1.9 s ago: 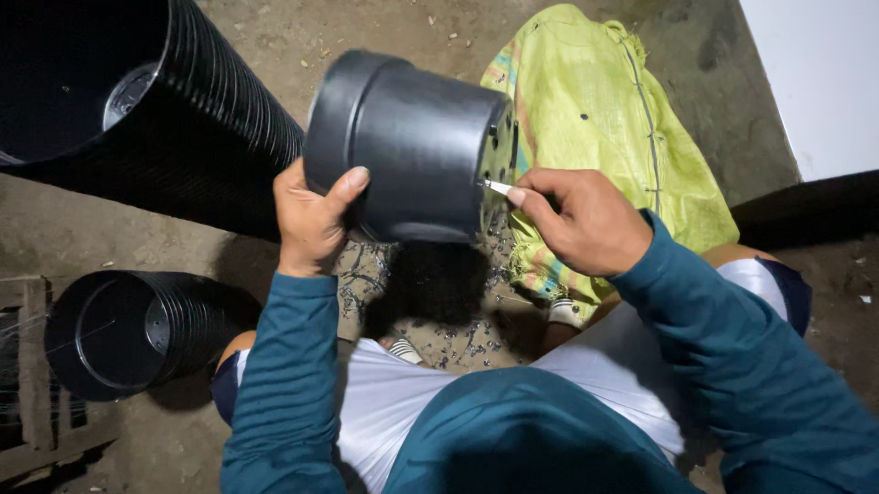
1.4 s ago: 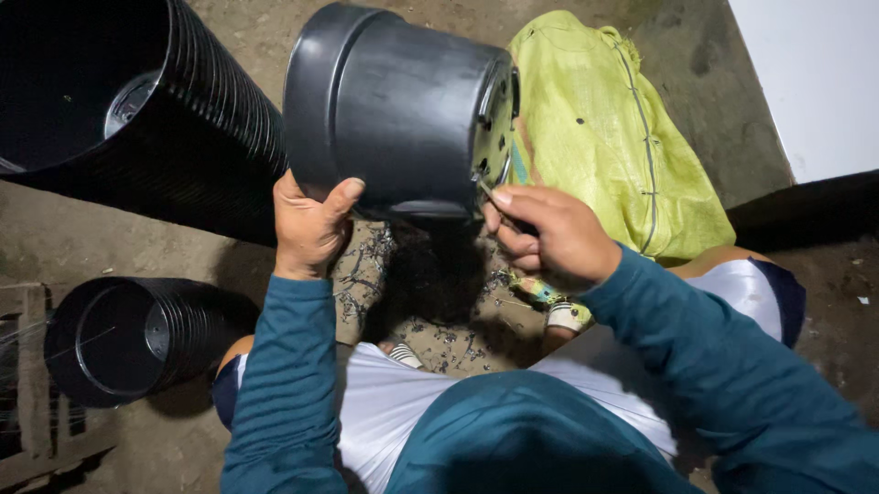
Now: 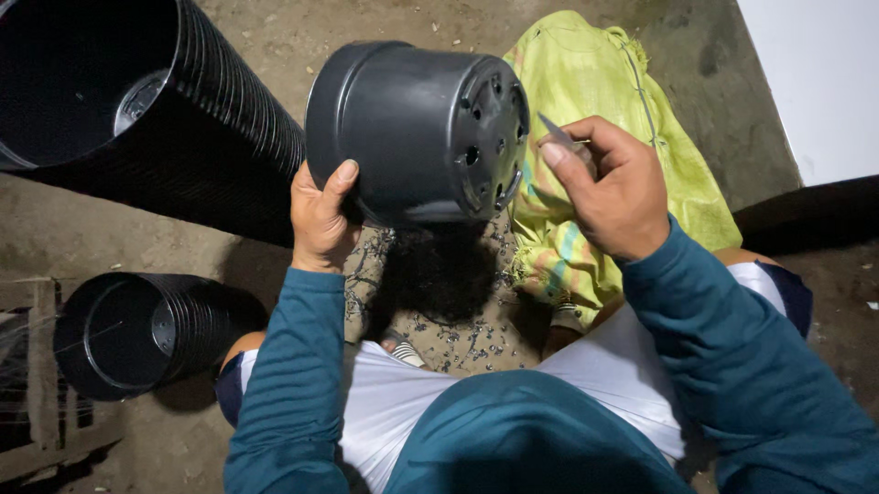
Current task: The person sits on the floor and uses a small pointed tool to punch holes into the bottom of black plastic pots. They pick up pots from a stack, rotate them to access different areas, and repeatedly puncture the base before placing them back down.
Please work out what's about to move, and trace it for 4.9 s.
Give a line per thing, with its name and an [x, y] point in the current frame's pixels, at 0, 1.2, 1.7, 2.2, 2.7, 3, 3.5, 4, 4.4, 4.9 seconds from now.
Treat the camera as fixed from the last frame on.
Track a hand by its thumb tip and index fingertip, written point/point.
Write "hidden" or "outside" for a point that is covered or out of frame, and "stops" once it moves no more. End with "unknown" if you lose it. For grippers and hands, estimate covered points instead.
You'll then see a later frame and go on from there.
small pointed knife: [559, 134] [538, 134] [519, 153] [549, 128] [560, 135] [551, 143] [554, 111] [477, 195] [533, 134] [514, 164]
black plastic pot: [416, 134] hidden hidden hidden hidden hidden [41, 132] stops
black plastic pot: hidden [398, 175] [398, 175] [398, 175] [423, 157] [425, 157] [438, 192] [432, 220] [435, 209] [427, 204]
left hand: [352, 165]/[354, 140] [195, 151]/[135, 144] unknown
right hand: [553, 150]/[554, 148] [529, 152]/[538, 157] [511, 169]/[524, 173] [537, 148]/[547, 145] [549, 149]/[557, 153] [544, 154]/[552, 150] [564, 125]/[556, 119] [500, 202]/[487, 186] [550, 145]/[546, 135] [537, 167]/[535, 160]

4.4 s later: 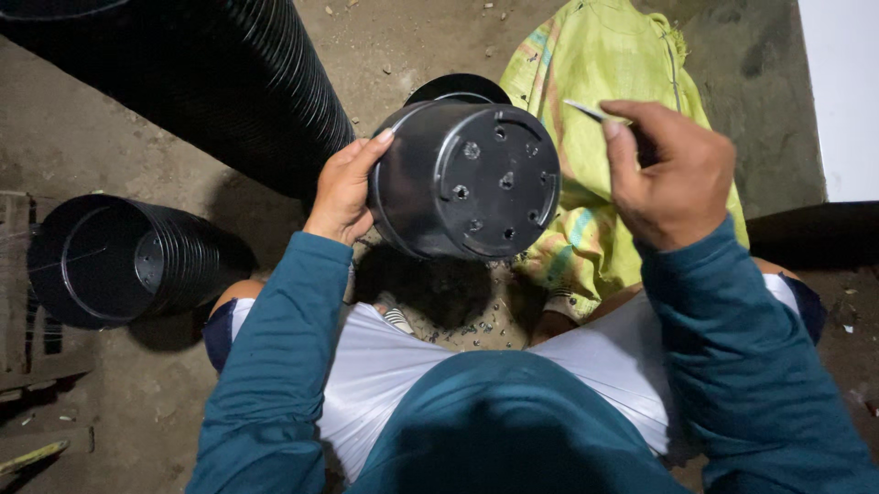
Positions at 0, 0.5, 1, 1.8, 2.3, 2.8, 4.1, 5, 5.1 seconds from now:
small pointed knife: [592, 113] [565, 141] [546, 161] [561, 163] [546, 172] [553, 166] [535, 182] [554, 178] [559, 170]
black plastic pot: [463, 178] [456, 172] [453, 174] [453, 176] [452, 201] [452, 179] [465, 175] [457, 126] [458, 130]
left hand: [384, 136]/[392, 147] [370, 129]/[381, 138] [375, 133]/[378, 139] [389, 143]/[390, 141] [392, 141]/[395, 159] [383, 135]/[390, 140] [414, 156]/[423, 141] [408, 154]/[407, 136] [411, 156]/[410, 137]
right hand: [608, 126]/[605, 115] [588, 148]/[587, 140] [562, 169]/[561, 156] [556, 172]/[583, 166] [566, 170]/[560, 160] [556, 172]/[574, 173] [544, 185]/[548, 180] [554, 172]/[550, 189] [543, 182]/[546, 174]

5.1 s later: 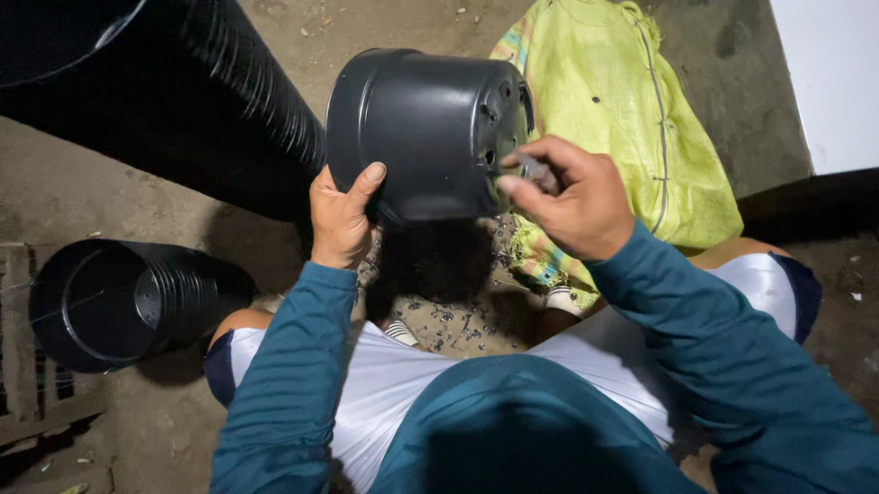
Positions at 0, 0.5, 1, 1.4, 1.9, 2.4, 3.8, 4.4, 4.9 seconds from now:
small pointed knife: [526, 167] [536, 152] [551, 129] [601, 88] [622, 66] [631, 67] [587, 91] [549, 113] [524, 146]
black plastic pot: [429, 136] [437, 151] [433, 156] [429, 142] hidden hidden outside stops
black plastic pot: [436, 101] [436, 101] [436, 101] [436, 101] [436, 101] [436, 101] [441, 173] [434, 169] [429, 154]
left hand: [379, 169]/[378, 150] [359, 163]/[371, 145] [339, 156]/[363, 140] [339, 146]/[353, 121] [35, 65]/[4, 43] unknown
right hand: [511, 181]/[514, 172] [525, 186]/[521, 188] [564, 141]/[564, 130] [614, 108]/[608, 101] [628, 92]/[630, 86] [635, 87]/[637, 83] [595, 110]/[594, 102] [562, 123]/[559, 109] [538, 154]/[540, 144]

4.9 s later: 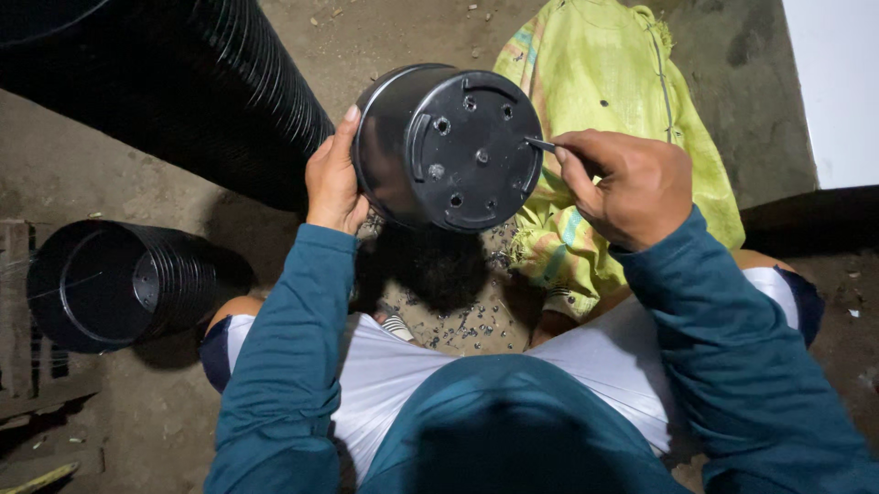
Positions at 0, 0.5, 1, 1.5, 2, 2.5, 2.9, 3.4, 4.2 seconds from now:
small pointed knife: [543, 144] [535, 171] [558, 146] [523, 169] [518, 173] [523, 176] [524, 171] [535, 163] [569, 145]
black plastic pot: [448, 148] [434, 141] [458, 140] [453, 181] [458, 127] [458, 173] [443, 129] [440, 99] [462, 162]
left hand: [351, 115]/[371, 119] [337, 115]/[341, 136] [339, 160]/[374, 140] [405, 145]/[406, 128] [399, 140]/[383, 126] [397, 145]/[406, 130] [402, 149]/[398, 133] [396, 146]/[388, 124] [407, 161]/[412, 141]
right hand: [557, 153]/[559, 143] [543, 173]/[541, 187] [569, 151]/[559, 164] [542, 182]/[543, 168] [531, 179]/[520, 205] [531, 178]/[543, 181] [536, 173]/[537, 188] [547, 159]/[533, 191] [551, 153]/[557, 142]

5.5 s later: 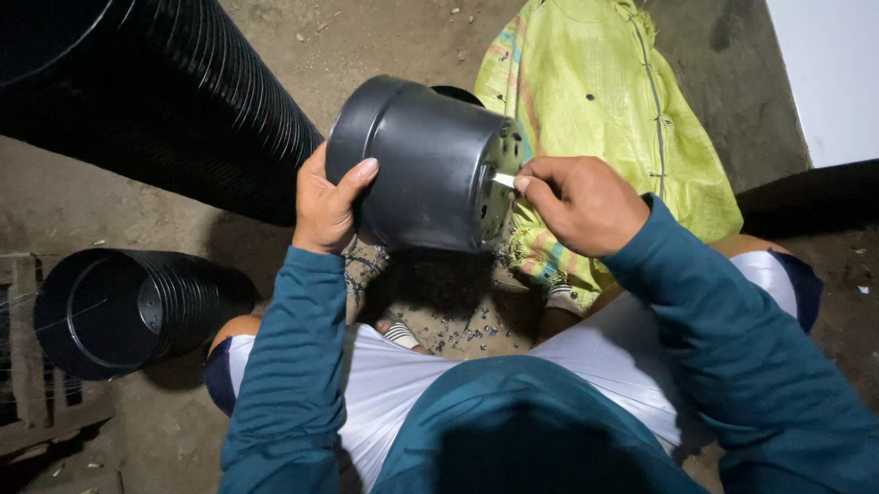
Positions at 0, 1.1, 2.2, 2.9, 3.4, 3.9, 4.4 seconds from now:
small pointed knife: [505, 180] [507, 172] [577, 124] [615, 87] [622, 62] [628, 58] [608, 74]
black plastic pot: [423, 165] [417, 112] [430, 132] [433, 132] [365, 120] [248, 99] outside
black plastic pot: [456, 95] [456, 95] [456, 95] [456, 95] [456, 95] [456, 95] [429, 145]
left hand: [371, 164]/[369, 136] [395, 175]/[389, 160] [364, 160]/[372, 135] [351, 147]/[362, 122] [30, 5]/outside unknown
right hand: [522, 186]/[521, 196] [517, 174]/[512, 198] [546, 159]/[547, 172] [633, 81]/[614, 111] [621, 80]/[609, 108] [625, 77]/[614, 112] [602, 91]/[597, 116]

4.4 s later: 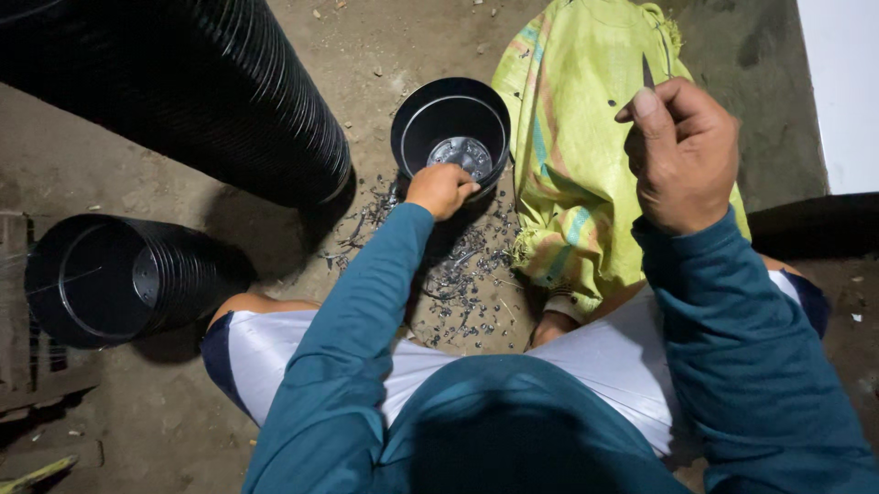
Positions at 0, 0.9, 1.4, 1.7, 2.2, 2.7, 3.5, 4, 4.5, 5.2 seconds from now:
small pointed knife: [648, 80] [614, 97] [578, 110] [575, 113] [544, 139] [534, 172] [528, 159] [521, 170] [517, 185] [580, 135]
black plastic pot: [450, 137] [447, 165] [456, 160] [461, 169] [462, 179] [437, 182] [465, 152] [446, 165] [454, 130] [460, 153]
left hand: [476, 187]/[468, 185] [399, 131]/[403, 110] [385, 146]/[395, 125] [370, 144]/[387, 127] [377, 149]/[391, 131] [368, 150]/[372, 118] [385, 156]/[399, 126] [401, 146]/[395, 114] [386, 137]/[374, 105] [393, 147]/[388, 119]
right hand: [640, 96]/[631, 121] [609, 111]/[608, 115] [589, 125]/[589, 119] [589, 127]/[590, 118] [568, 159]/[564, 137] [549, 178]/[548, 174] [546, 167]/[545, 169] [538, 186]/[538, 172] [530, 182]/[516, 208] [541, 169]/[539, 173]

